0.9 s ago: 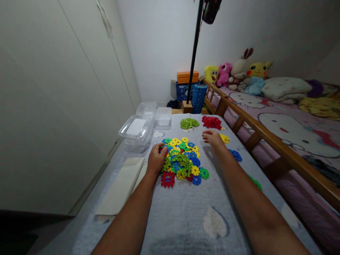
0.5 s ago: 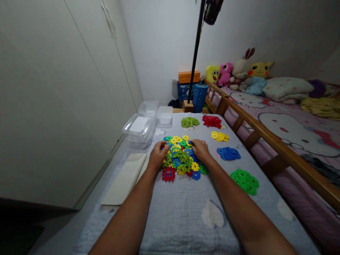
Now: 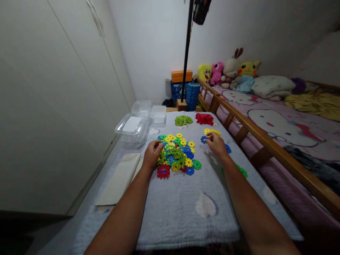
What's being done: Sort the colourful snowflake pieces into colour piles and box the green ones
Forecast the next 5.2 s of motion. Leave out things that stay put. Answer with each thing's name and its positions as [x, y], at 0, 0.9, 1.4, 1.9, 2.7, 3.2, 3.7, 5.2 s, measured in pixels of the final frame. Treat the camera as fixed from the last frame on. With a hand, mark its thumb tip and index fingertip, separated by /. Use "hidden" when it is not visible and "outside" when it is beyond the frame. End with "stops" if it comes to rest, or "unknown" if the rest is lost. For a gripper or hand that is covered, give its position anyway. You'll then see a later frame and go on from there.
blue snowflake piece: [204, 140] [213, 146] hidden hidden hidden hidden hidden hidden
blue snowflake piece: hidden hidden [190, 152] [210, 145] [215, 147] hidden hidden hidden
lime green snowflake piece: hidden hidden hidden hidden hidden hidden [185, 157] [193, 150]
left hand: [162, 144]/[161, 143] [163, 145]/[161, 144] [168, 161]/[161, 146] [171, 170]/[164, 149] [164, 156]/[161, 149] [168, 164]/[163, 150] [170, 174]/[165, 151] [162, 150]/[161, 148]
right hand: [206, 140]/[205, 137] [210, 146]/[208, 144] [190, 157]/[189, 151] [213, 144]/[212, 142] [220, 146]/[216, 145] [184, 161]/[182, 155] [187, 158]/[187, 159] [196, 155]/[196, 153]

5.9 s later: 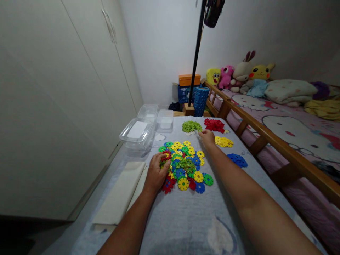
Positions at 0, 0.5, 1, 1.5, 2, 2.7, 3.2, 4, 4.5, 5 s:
lime green snowflake piece: hidden hidden [186, 163] [182, 160] [186, 141] [194, 132] hidden hidden hidden hidden
lime green snowflake piece: hidden hidden hidden hidden hidden hidden [189, 165] [187, 160] [194, 131] [195, 126]
left hand: [169, 161]/[168, 158] [169, 162]/[169, 159] [170, 162]/[169, 158] [160, 157]/[164, 156] unknown
right hand: [199, 134]/[201, 134] [197, 132]/[198, 132] [192, 143]/[192, 143] [185, 163]/[186, 161] [188, 142]/[190, 142] [194, 130]/[197, 128] [192, 144]/[193, 143] [188, 160]/[190, 155] [195, 128]/[201, 127] [196, 126]/[195, 124]

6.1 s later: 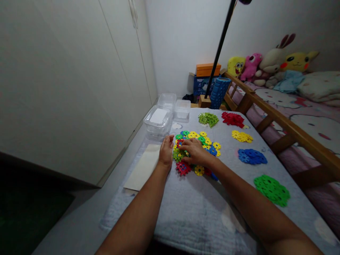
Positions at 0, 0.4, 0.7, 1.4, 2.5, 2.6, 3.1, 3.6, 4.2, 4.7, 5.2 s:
lime green snowflake piece: [180, 154] [184, 152] [200, 141] [201, 140] [206, 121] [208, 121] hidden hidden hidden hidden hidden
green snowflake piece: [223, 169] [223, 169] [223, 169] [223, 169] [223, 169] [223, 169] [223, 169] [224, 168] [230, 168] [279, 186] [277, 183]
left hand: [166, 135]/[172, 137] [171, 136]/[176, 138] [172, 136]/[178, 138] [173, 137]/[179, 138] [175, 138]/[178, 138] [175, 138]/[178, 138] [183, 143]/[183, 140] [184, 146]/[183, 142] [183, 145]/[181, 143] [184, 146]/[182, 144] [184, 147]/[182, 144]
right hand: [183, 159]/[178, 152] [190, 155]/[187, 153] [203, 138]/[203, 143] [198, 145]/[199, 138] [207, 125]/[205, 125] [208, 127]/[206, 125] [219, 160]/[217, 155] [222, 167]/[220, 165] [228, 168]/[225, 163] [275, 183]/[273, 181] [265, 178]/[263, 175]

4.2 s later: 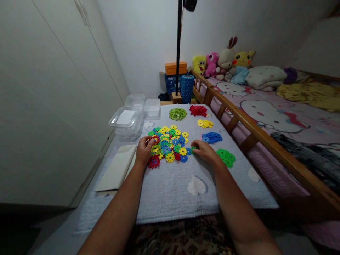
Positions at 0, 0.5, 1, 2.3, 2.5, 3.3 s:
green snowflake piece: [193, 149] [225, 154] [224, 152] hidden hidden hidden
blue snowflake piece: [189, 151] [189, 151] [189, 151] [213, 136] [219, 138] hidden
right hand: [194, 151]/[192, 148] [225, 153]/[225, 152] [219, 151]/[218, 149] [216, 138]/[215, 136] [223, 138]/[222, 137] [192, 147]/[190, 145]

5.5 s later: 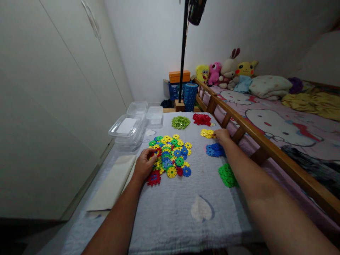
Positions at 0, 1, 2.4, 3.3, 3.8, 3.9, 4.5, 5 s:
yellow snowflake piece: [188, 145] [199, 137] hidden hidden hidden hidden hidden hidden
blue snowflake piece: hidden [186, 144] [194, 141] [220, 146] hidden hidden hidden hidden
blue snowflake piece: hidden hidden [185, 151] [185, 151] [185, 151] [185, 150] [200, 145] [208, 148]

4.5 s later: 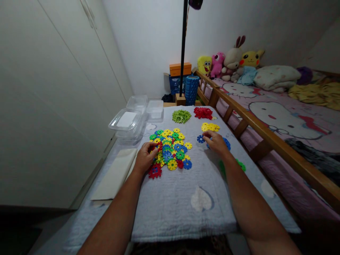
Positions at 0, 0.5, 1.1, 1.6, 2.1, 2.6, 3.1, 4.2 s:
blue snowflake piece: [201, 139] [210, 142] hidden hidden hidden hidden hidden hidden
yellow snowflake piece: [189, 145] [189, 145] [189, 145] [191, 145] [205, 127] [206, 125] hidden hidden
yellow snowflake piece: hidden hidden hidden [181, 137] [181, 137] [181, 137] [181, 137] [210, 127]
left hand: [157, 149]/[157, 146] [157, 149]/[157, 146] [157, 149]/[157, 146] [157, 149]/[157, 146] [157, 149]/[157, 146] [157, 149]/[157, 146] [158, 150]/[157, 147] [166, 164]/[161, 147]
right hand: [203, 138]/[202, 138] [213, 139]/[211, 139] [196, 143]/[194, 140] [192, 146]/[191, 143] [209, 128]/[207, 126] [209, 127]/[206, 125] [185, 142]/[181, 136] [214, 128]/[211, 127]

